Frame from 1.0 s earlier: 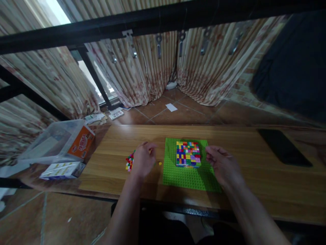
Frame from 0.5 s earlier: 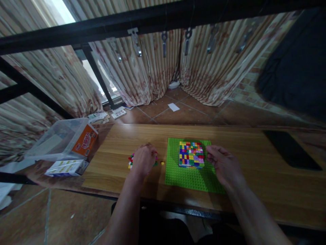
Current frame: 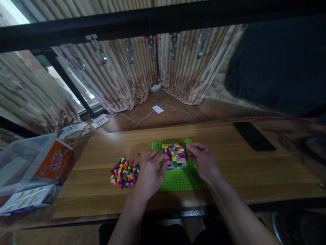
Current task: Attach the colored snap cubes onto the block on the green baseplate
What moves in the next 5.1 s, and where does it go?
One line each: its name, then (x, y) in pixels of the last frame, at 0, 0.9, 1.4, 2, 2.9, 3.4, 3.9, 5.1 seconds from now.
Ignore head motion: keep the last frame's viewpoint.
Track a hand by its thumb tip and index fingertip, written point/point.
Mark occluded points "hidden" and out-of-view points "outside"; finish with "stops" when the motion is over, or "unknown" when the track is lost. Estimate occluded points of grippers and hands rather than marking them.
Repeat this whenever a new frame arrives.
left hand: (167, 161)/(169, 161) (179, 156)/(179, 159) (181, 158)/(178, 158) (175, 157)/(174, 157) (140, 154)/(143, 156) (172, 158)/(174, 159) (176, 155)/(179, 155) (175, 155)/(176, 152)
right hand: (186, 145)/(190, 148) (180, 150)/(184, 149) (181, 155)/(183, 148) (180, 155)/(183, 149) (189, 146)/(187, 146) (187, 147)/(185, 148) (186, 147)/(184, 148) (179, 152)/(180, 143)

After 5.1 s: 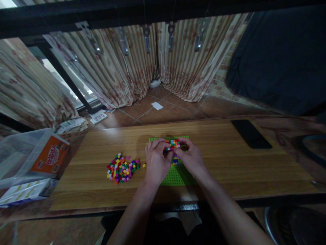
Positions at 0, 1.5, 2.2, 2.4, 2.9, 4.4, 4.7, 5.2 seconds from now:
left hand: (171, 151)/(171, 148) (135, 163)/(139, 164) (160, 156)/(163, 158) (168, 155)/(172, 157) (171, 155)/(174, 151) (169, 154)/(173, 150) (143, 148)/(147, 145) (142, 167)/(146, 167)

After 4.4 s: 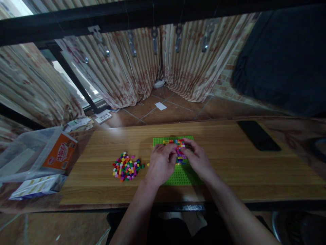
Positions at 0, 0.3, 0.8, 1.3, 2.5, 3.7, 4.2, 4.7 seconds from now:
yellow snap cube: (148, 165) (148, 165) (150, 164) (152, 156) hidden hidden hidden hidden
left hand: (174, 154)/(178, 150) (149, 147)/(152, 144) (147, 166)/(151, 165) (151, 159)/(154, 162) (174, 151)/(176, 148) (174, 150)/(177, 149) (164, 149)/(167, 147) unknown

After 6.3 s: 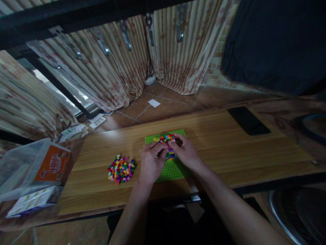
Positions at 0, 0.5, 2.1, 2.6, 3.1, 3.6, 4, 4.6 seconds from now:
left hand: (167, 150)/(169, 151) (165, 151)/(168, 147) (131, 163)/(135, 163) (133, 158)/(136, 160) (155, 151)/(159, 150) (162, 150)/(166, 143) (162, 149)/(165, 141) (161, 149)/(165, 139)

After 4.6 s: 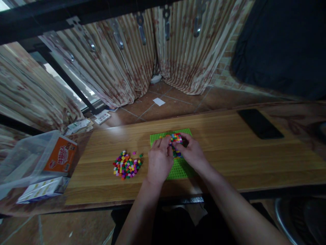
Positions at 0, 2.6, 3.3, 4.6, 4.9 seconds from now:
left hand: (168, 147)/(172, 138) (139, 157)/(144, 156) (144, 152)/(148, 154) (169, 149)/(172, 146) (168, 149)/(171, 144)
right hand: (173, 142)/(176, 134) (179, 136)/(177, 136) (178, 136)/(177, 136) (175, 140)/(176, 134) (173, 144)/(175, 133)

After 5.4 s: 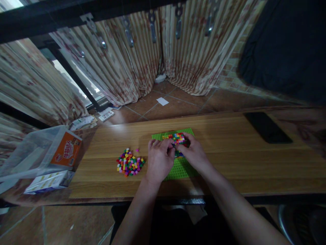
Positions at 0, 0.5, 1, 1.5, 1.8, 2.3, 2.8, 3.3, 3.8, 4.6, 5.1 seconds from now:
pink snap cube: (138, 150) (138, 150) (138, 150) (138, 150) (138, 150) (138, 150) (138, 150) (138, 150) (136, 151) (165, 147) (172, 147)
left hand: (172, 149)/(175, 144) (172, 148)/(175, 144) (163, 143)/(163, 137) (165, 140)/(165, 136) (165, 139)/(167, 136) (168, 136)/(171, 139) (163, 135)/(170, 131) (167, 136)/(169, 131) (133, 153)/(140, 152) (163, 148)/(169, 150) (170, 150)/(175, 149)
right hand: (177, 144)/(179, 133) (176, 144)/(179, 133) (183, 137)/(182, 133) (178, 137)/(177, 132) (180, 137)/(178, 134) (181, 134)/(176, 136) (181, 136)/(177, 133) (180, 137)/(176, 132) (186, 132)/(181, 131) stops

